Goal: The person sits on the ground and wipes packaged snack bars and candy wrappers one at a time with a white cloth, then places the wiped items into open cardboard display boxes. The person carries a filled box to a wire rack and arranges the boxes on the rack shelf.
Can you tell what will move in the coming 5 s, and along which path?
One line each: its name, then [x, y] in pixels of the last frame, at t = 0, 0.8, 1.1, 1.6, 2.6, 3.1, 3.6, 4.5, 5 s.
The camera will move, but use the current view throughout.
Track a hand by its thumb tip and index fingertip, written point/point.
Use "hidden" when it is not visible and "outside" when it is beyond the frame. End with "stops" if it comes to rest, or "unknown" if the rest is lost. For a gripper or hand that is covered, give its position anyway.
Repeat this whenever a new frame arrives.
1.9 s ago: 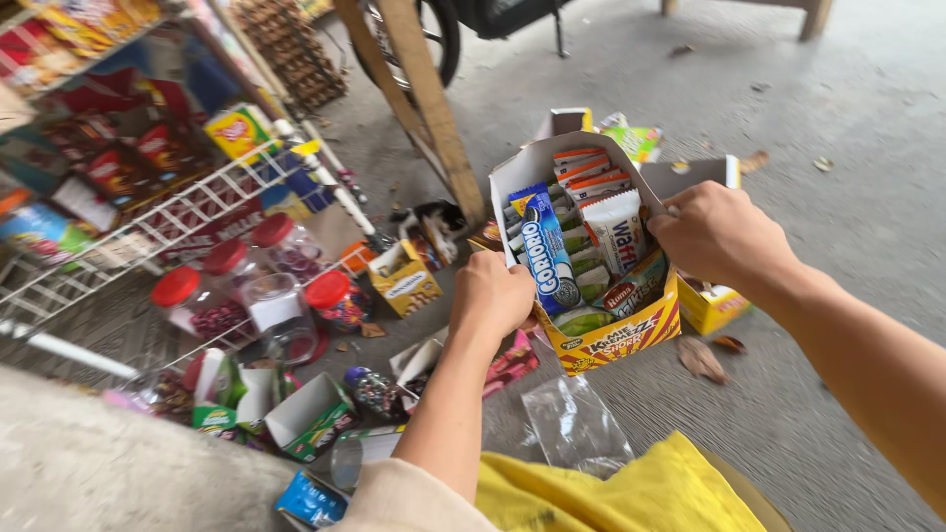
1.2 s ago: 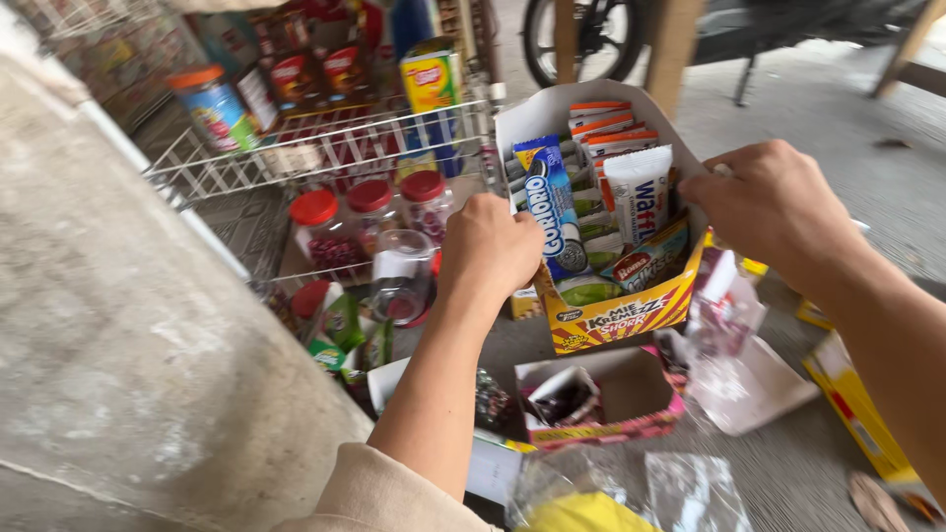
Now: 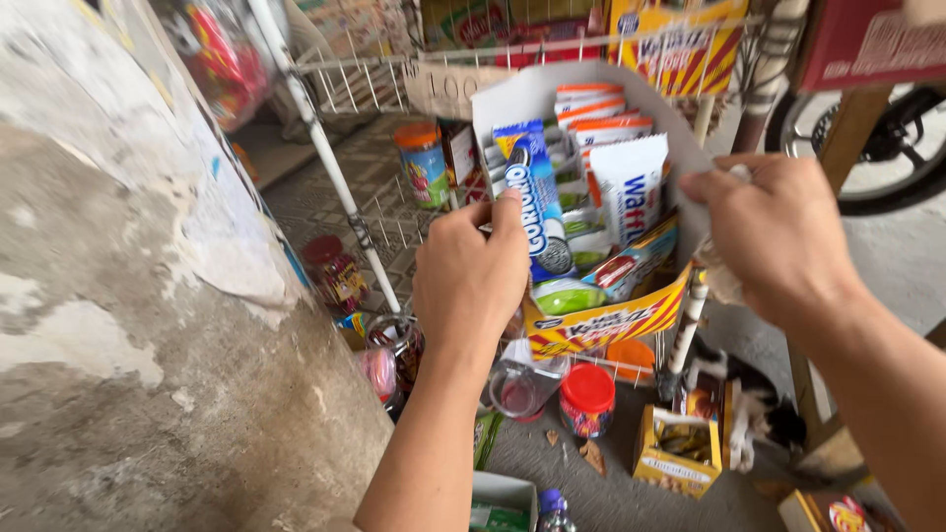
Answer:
yellow Mie Kremezz box filled with snacks: [588, 214] [505, 140] [527, 149] [514, 175] [518, 201] [518, 203] [519, 201] [489, 68] [479, 39]
flat red snack box: hidden hidden hidden [563, 43] [549, 54] [472, 49] [418, 60] outside outside
crumpled white cloth: [717, 269] [634, 174] [656, 93] [646, 72] [633, 45] [551, 43] [505, 62] [578, 108] [578, 122]
left hand: [508, 195]/[505, 215] [481, 193]/[457, 221] [491, 192]/[483, 210] [481, 214]/[479, 227] [481, 241]/[472, 254] [488, 242]/[479, 258] [487, 243]/[473, 258] [448, 119]/[439, 145] [439, 81]/[430, 118]
right hand: [694, 178]/[691, 183] [609, 93]/[597, 99] [619, 89]/[627, 135] [604, 41]/[604, 52] [593, 56]/[589, 68] [513, 43]/[512, 46] [463, 54]/[453, 51] [586, 22]/[582, 69] [521, 92]/[578, 58]

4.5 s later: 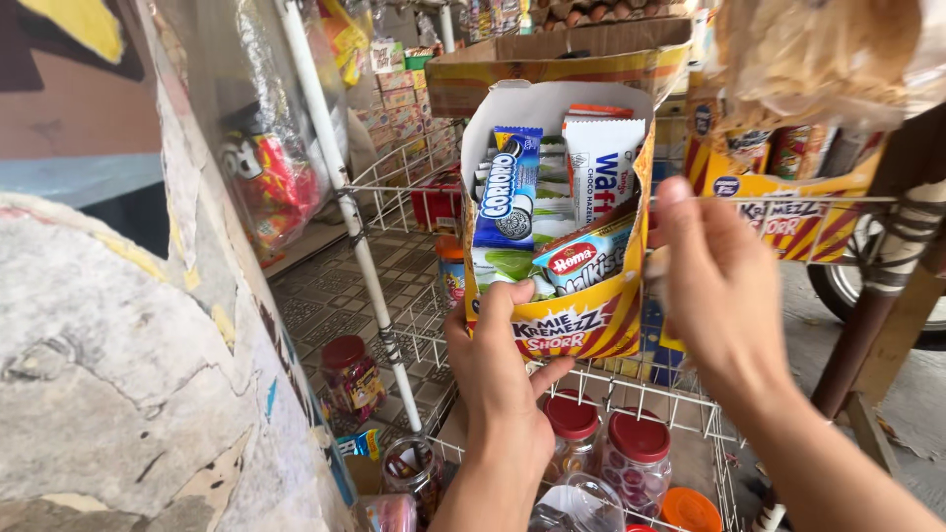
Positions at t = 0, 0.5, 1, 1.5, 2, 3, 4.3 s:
yellow Mie Kremezz box filled with snacks: [559, 225] [551, 198] [552, 120] [613, 107] [626, 128] [627, 151] [613, 170]
crumpled white cloth: [656, 273] [656, 288] [659, 216] hidden hidden hidden hidden
left hand: [516, 279]/[494, 290] [512, 246]/[488, 264] [520, 175]/[497, 198] [587, 88]/[586, 124] [587, 105]/[570, 139] [591, 139]/[565, 168] [584, 188]/[541, 174]
right hand: [672, 195]/[657, 230] [597, 257]/[651, 216] [588, 196]/[650, 140] [622, 166]/[664, 112] [638, 175]/[681, 128] [647, 198]/[684, 176] [676, 287]/[634, 243]

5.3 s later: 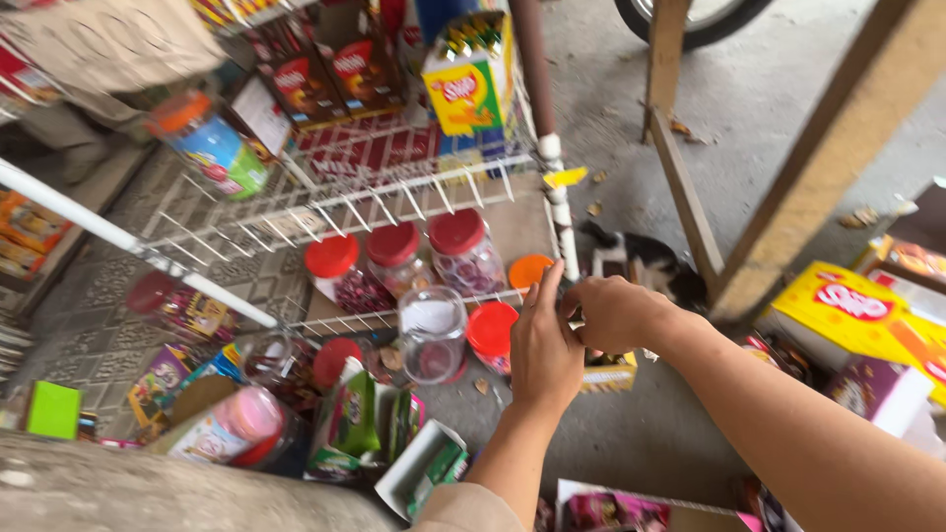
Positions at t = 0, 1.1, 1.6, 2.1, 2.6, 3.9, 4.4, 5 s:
small brown carton with dark wrappers: hidden outside outside outside outside outside [693, 480] [666, 459]
pink Choco Pie packet: hidden hidden hidden hidden hidden outside outside [658, 473]
crumpled white cloth: hidden [777, 458] [769, 434] [731, 417] [812, 430] [742, 465] [755, 391] [724, 413]
left hand: [564, 320]/[555, 265] [804, 513]/[748, 459] [732, 466]/[712, 440] [707, 453]/[684, 435] [759, 460]/[754, 451] [618, 414]/[620, 396] [704, 428]/[698, 398] [679, 514]/[630, 456]
right hand: [583, 338]/[566, 315] [791, 464]/[803, 450] [737, 435]/[752, 423] [713, 421]/[724, 405] [798, 425]/[808, 409] [681, 436]/[694, 422] [699, 367]/[711, 366] [698, 390]/[717, 384]

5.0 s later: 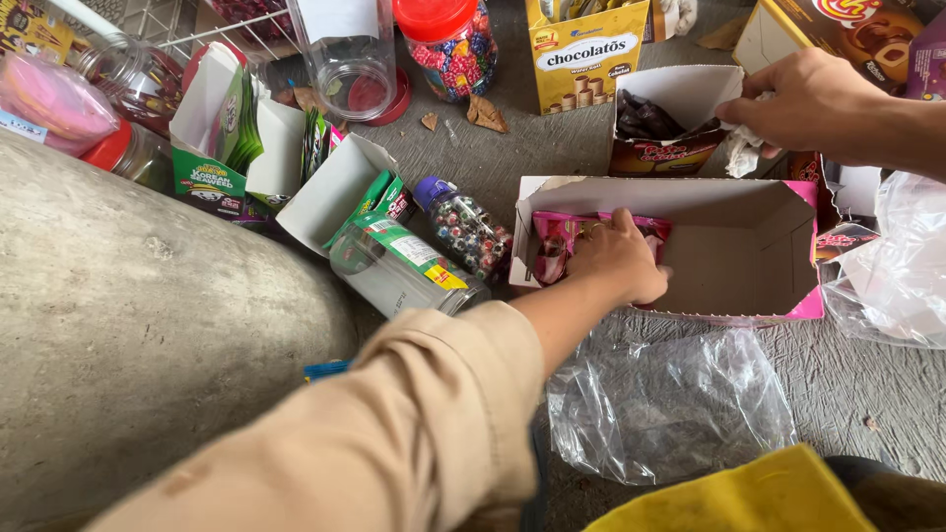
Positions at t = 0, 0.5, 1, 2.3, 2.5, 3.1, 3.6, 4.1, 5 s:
pink Choco Pie packet: [645, 233] [635, 252] [649, 219] [686, 231] [658, 204] [665, 197] [618, 160] [504, 157] [520, 220]
pink Choco Pie packet: [554, 245] [554, 245] [554, 245] [554, 245] [554, 245] [554, 245] [562, 260] [566, 269] [623, 254]
crumpled white cloth: [742, 148] [729, 162] [742, 123] [640, 152] [617, 197] [632, 185] [768, 189] [742, 227] [697, 292]
left hand: [664, 275]/[612, 224] [642, 262]/[586, 233] [657, 209]/[673, 184] [620, 149]/[698, 150] [590, 151]/[675, 148] [592, 133]/[699, 140] [581, 132]/[613, 115] [423, 143]/[481, 121] [486, 134]/[499, 113]
right hand: [713, 115]/[738, 114] [701, 142]/[726, 146] [742, 97]/[726, 100] [719, 186]/[659, 151] [699, 230]/[632, 218] [685, 222]/[651, 203] [753, 142]/[743, 145] [623, 244]/[566, 251] [633, 253]/[644, 239]

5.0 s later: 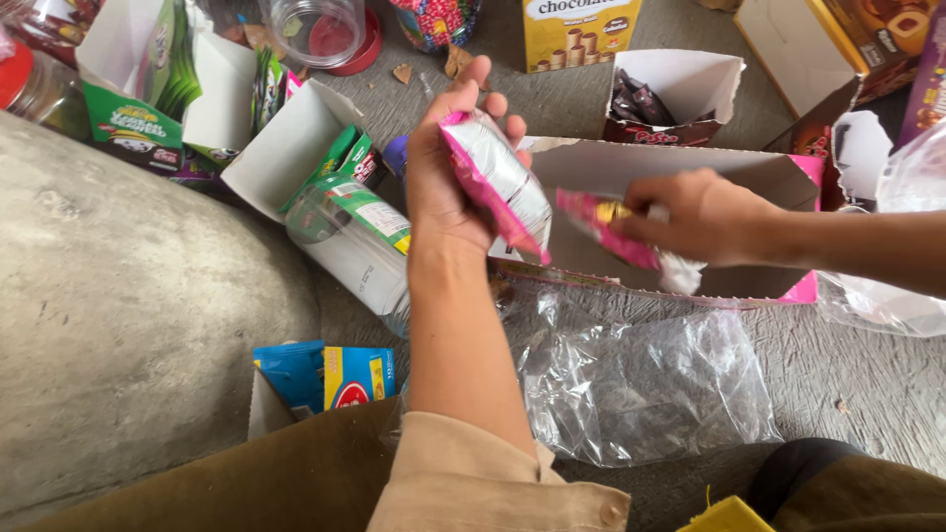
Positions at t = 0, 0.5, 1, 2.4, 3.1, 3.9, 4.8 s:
pink Choco Pie packet: [498, 185] [589, 215] [616, 210] [588, 207] [579, 220] [604, 231] [601, 196]
pink Choco Pie packet: [606, 226] [627, 140] [678, 133] [606, 66] [660, 162] [660, 144] [569, 90]
crumpled white cloth: [677, 269] [714, 195] [710, 40] [598, 96] [605, 60] [773, 60] [818, 45]
left hand: [463, 83]/[479, 62] [598, 77]/[622, 82] [600, 66]/[642, 72] [541, 55]/[618, 45] [596, 88]/[647, 76] [605, 116]/[635, 98] [491, 46]/[533, 30]
right hand: [615, 226]/[626, 212] [653, 132]/[668, 130] [704, 93]/[713, 94] [684, 172]/[609, 145] [721, 81]/[614, 68] [802, 69]/[747, 51] [791, 65]/[753, 52]

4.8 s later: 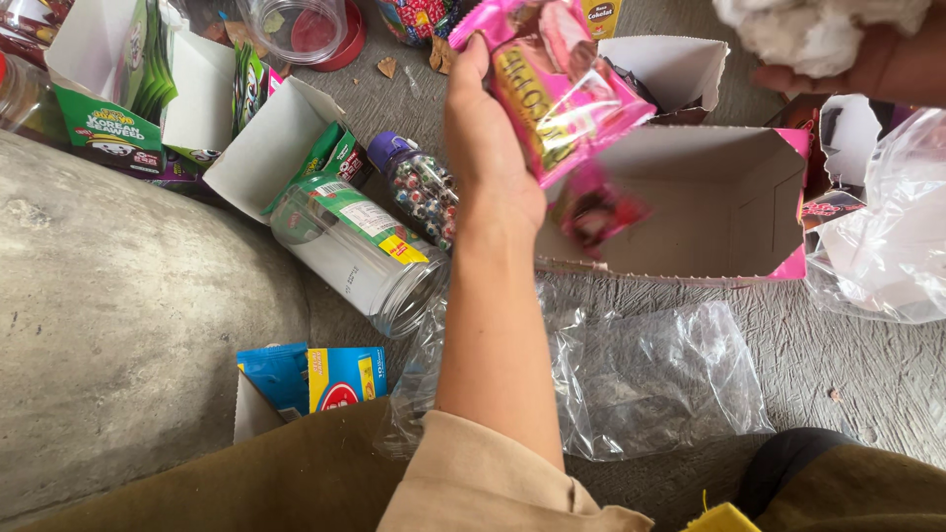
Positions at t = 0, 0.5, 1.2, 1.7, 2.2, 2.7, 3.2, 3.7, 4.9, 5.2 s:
pink Choco Pie packet: [554, 81] [672, 82] [693, 150] [666, 230] [657, 292] [677, 260] [683, 257] [729, 223] [666, 179] [648, 178]
crumpled white cloth: [806, 30] [778, 35] [733, 44] [634, 144] [605, 194] [680, 126] [703, 161] [758, 118] [775, 80] [711, 164]
left hand: [473, 39]/[516, 21] outside/[612, 18] [594, 67]/[640, 75] [572, 136]/[632, 104] [561, 213]/[607, 185] [566, 210]/[635, 171] [560, 210]/[620, 173] [648, 177]/[667, 147] [580, 157]/[626, 122] [579, 150]/[642, 106]
right hand: [780, 51]/[741, 38] [770, 56]/[736, 46] [750, 62]/[718, 58] [659, 183]/[632, 148] [648, 221]/[615, 192] [698, 185]/[667, 152] [688, 207]/[672, 173] [820, 140]/[738, 119] [783, 99]/[768, 78] [716, 213]/[703, 201]

